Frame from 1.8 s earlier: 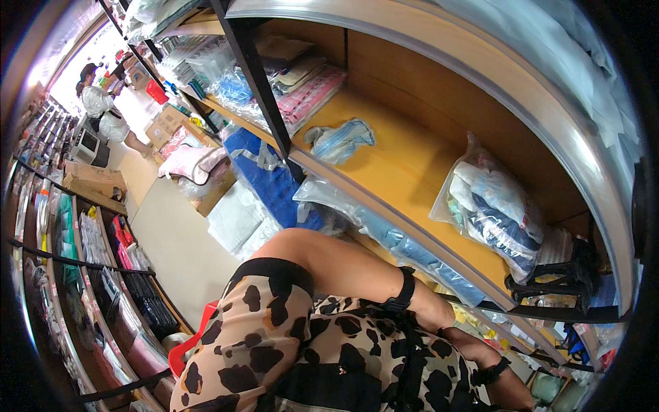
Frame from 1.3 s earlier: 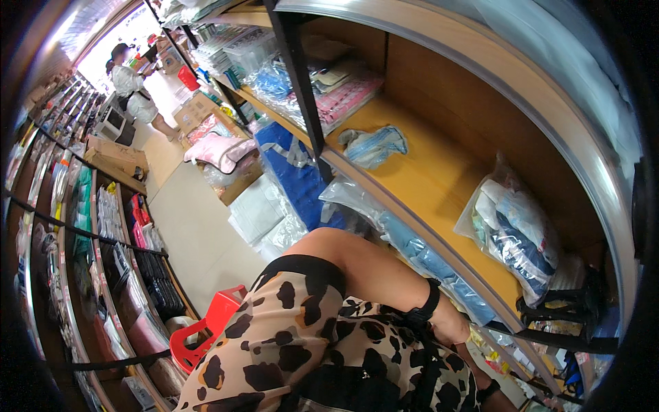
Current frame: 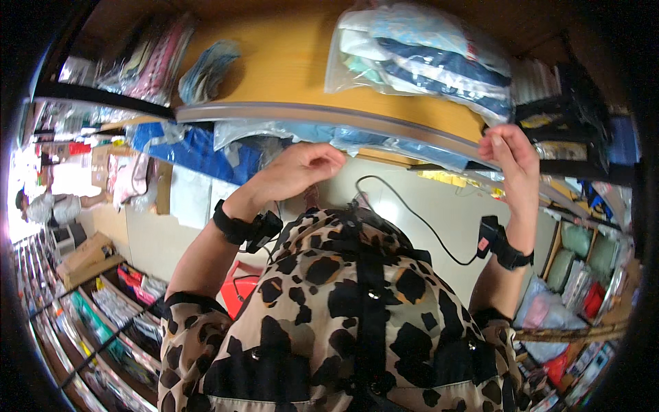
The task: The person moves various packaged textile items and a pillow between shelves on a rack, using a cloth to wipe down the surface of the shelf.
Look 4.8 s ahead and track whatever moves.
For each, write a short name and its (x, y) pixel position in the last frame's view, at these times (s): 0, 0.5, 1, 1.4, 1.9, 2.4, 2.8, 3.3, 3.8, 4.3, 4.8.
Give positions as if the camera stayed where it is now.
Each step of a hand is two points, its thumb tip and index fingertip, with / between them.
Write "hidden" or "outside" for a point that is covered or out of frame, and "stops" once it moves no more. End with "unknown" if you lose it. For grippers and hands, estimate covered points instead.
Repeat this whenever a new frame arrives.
blue wedge cushion in plastic bag: (196, 150) (196, 150) (196, 150) (196, 150) (196, 150) (188, 134) (180, 143) (187, 139) (177, 159) (182, 184) (196, 200)
grey and blue cleaning cloth: (207, 72) (207, 72) (207, 72) (207, 72) (207, 72) (207, 72) (208, 68) (258, 67) (278, 64) (265, 121) (189, 201)
left hand: (333, 166)/(340, 160) (254, 157)/(265, 153) (290, 252)/(294, 245) (231, 202)/(235, 202) (212, 164)/(202, 169) (194, 138)/(182, 142) (179, 137)/(168, 141) (162, 117)/(152, 120) (151, 162)/(151, 167) (163, 206)/(168, 206) (187, 223)/(191, 218)
right hand: (500, 145)/(493, 141) (449, 166)/(445, 166) (434, 168)/(428, 163) (455, 134)/(449, 132) (350, 144)/(350, 143) (289, 98)/(290, 70) (241, 74)/(228, 50) (300, 84)/(296, 58) (304, 60)/(315, 51) (302, 114)/(304, 94) (197, 217)/(184, 204)

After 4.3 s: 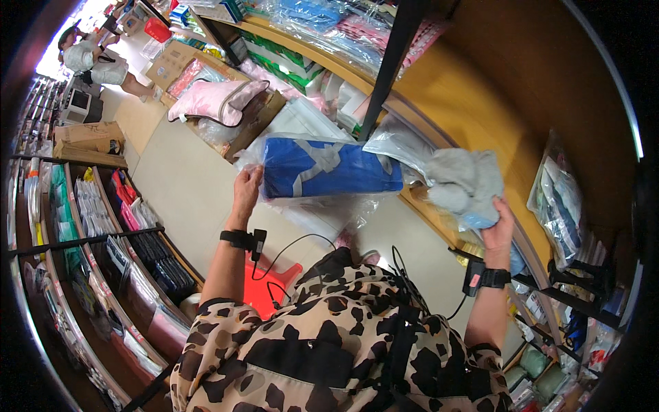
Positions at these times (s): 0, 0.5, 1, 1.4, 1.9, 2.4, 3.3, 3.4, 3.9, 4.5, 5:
blue wedge cushion in plastic bag: (327, 169) (353, 201) (337, 197) (304, 197) (309, 190) (312, 194) (315, 198) (317, 198) (378, 169) (413, 168) (401, 152)
grey and blue cleaning cloth: (464, 185) (345, 198) (361, 174) (368, 207) (363, 190) (382, 213) (439, 213) (461, 211) (553, 184) (545, 135) (498, 137)
left hand: (260, 167)/(262, 171) (292, 207)/(294, 204) (269, 208)/(273, 208) (245, 189)/(243, 188) (257, 188)/(242, 168) (254, 185)/(246, 171) (207, 153)/(213, 153) (203, 149)/(212, 152) (205, 97)/(241, 87) (278, 88)/(267, 79) (278, 80)/(274, 72)
right hand: (490, 200)/(488, 182) (334, 215)/(330, 193) (362, 194)/(358, 176) (363, 201)/(371, 180) (359, 207)/(363, 187) (378, 208)/(380, 207) (444, 213)/(443, 194) (467, 213)/(466, 191) (559, 153)/(547, 152) (549, 115)/(552, 107) (440, 138)/(438, 110)

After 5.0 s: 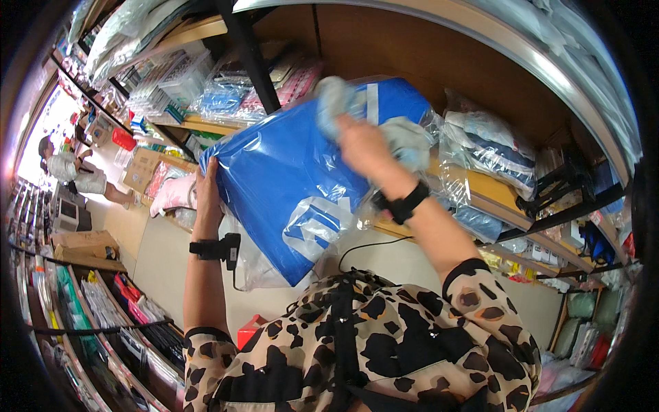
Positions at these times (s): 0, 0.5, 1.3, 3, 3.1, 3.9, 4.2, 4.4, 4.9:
blue wedge cushion in plastic bag: (301, 175) (290, 176) (345, 160) (335, 163) (333, 165) (337, 167) (321, 165) (312, 152) (318, 194)
grey and blue cleaning cloth: (371, 124) (323, 144) (303, 192) (451, 156) (454, 151) (449, 152) (460, 155) (461, 166) (465, 159)
left hand: (211, 161)/(210, 157) (221, 183)/(233, 183) (243, 178)/(261, 168) (242, 171)/(253, 168) (241, 172)/(252, 169) (240, 171)/(259, 171) (212, 182)/(227, 177) (203, 180)/(205, 165) (202, 199)/(219, 189)
right hand: (331, 152)/(321, 133) (301, 152)/(296, 131) (294, 226)/(278, 208) (462, 115)/(460, 118) (462, 111)/(459, 114) (455, 107)/(438, 112) (466, 117)/(450, 118) stops

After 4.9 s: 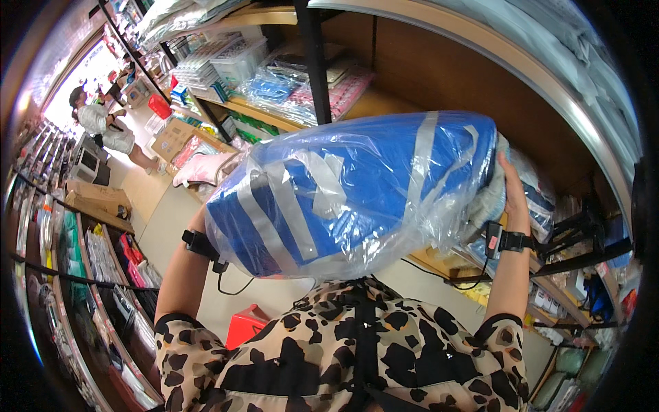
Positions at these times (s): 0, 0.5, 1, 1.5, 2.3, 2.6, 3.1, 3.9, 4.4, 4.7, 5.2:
blue wedge cushion in plastic bag: (350, 194) (347, 173) (347, 147) (359, 145) (343, 142) (339, 141) (341, 146) (344, 145) (341, 152) (349, 150) (359, 158)
grey and blue cleaning cloth: (490, 191) (468, 193) (386, 120) (251, 140) (411, 161) (426, 146) (361, 150) (446, 157) (458, 161) (458, 180) (470, 224)
left hand: (237, 174)/(254, 169) (229, 169)/(255, 155) (247, 159)/(264, 144) (250, 157)/(260, 139) (244, 171)/(251, 138) (262, 144)/(270, 140) (253, 147)/(259, 144) (267, 156)/(257, 137) (253, 163)/(250, 149) (257, 158)/(253, 142) (231, 162)/(243, 160)
right hand: (500, 152)/(484, 153) (473, 158)/(486, 162) (378, 151)/(384, 128) (273, 175)/(252, 145) (418, 133)/(421, 115) (440, 119)/(445, 103) (372, 157)/(361, 124) (451, 156)/(459, 141) (457, 139)/(463, 130) (466, 157)/(470, 154) (479, 187)/(471, 190)

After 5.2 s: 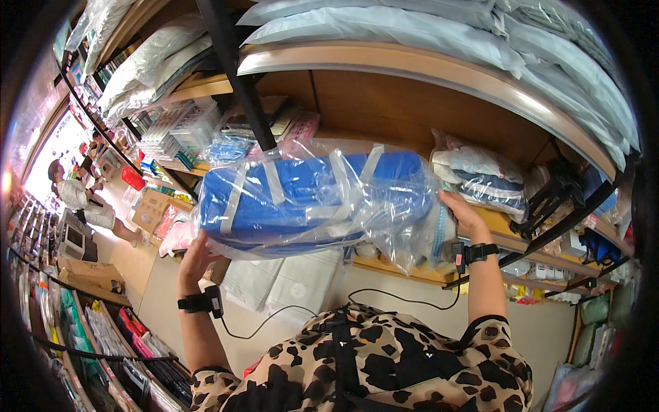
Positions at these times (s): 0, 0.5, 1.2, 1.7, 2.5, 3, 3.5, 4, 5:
blue wedge cushion in plastic bag: (314, 201) (305, 227) (371, 204) (365, 157) (371, 117) (382, 127) (378, 129) (380, 130) (358, 123)
grey and blue cleaning cloth: (440, 229) (423, 267) (501, 254) (453, 198) (454, 184) (494, 203) (462, 214) (461, 219) (427, 228)
left hand: (201, 232)/(212, 227) (195, 249)/(199, 236) (248, 251)/(240, 218) (275, 197)/(268, 184) (301, 136)/(277, 110) (310, 108)/(298, 79) (341, 110)/(339, 87) (333, 107)/(334, 88) (320, 231)/(315, 216)
right hand: (437, 192)/(432, 196) (424, 244)/(425, 225) (515, 237)/(529, 216) (460, 194)/(468, 173) (466, 158)/(464, 141) (497, 186)/(496, 181) (465, 199)/(466, 196) (461, 206)/(461, 198) (443, 224)/(433, 210)

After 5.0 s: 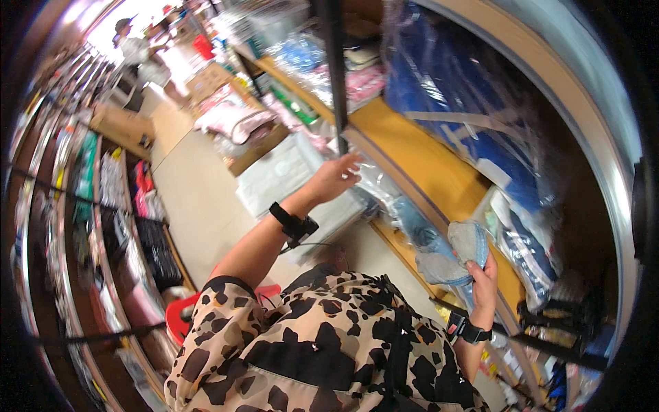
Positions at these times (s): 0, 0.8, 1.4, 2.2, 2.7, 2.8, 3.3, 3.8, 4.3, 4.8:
grey and blue cleaning cloth: (455, 254) (380, 240) (306, 209) (286, 196) (297, 242) (294, 246) (288, 243) (285, 208) (270, 251) (311, 273)
small pink pillow with brown trim: (235, 121) (235, 121) (235, 121) (235, 121) (235, 121) (245, 114) (234, 109) (207, 104) (217, 206) (227, 231)
left hand: (357, 182)/(361, 165) (260, 197)/(264, 192) (295, 220)/(312, 192) (266, 159)/(283, 159) (251, 135)/(255, 142) (245, 131)/(252, 140) (232, 116)/(237, 119) (179, 86)/(192, 83) (256, 197)/(268, 198) (275, 209)/(285, 213)
right hand: (470, 264)/(472, 241) (388, 252)/(398, 234) (322, 198)/(328, 184) (299, 201)/(315, 192) (316, 241)/(323, 235) (311, 241)/(318, 233) (304, 241)/(314, 232) (294, 213)/(312, 202) (234, 223)/(257, 199) (281, 270)/(313, 269)

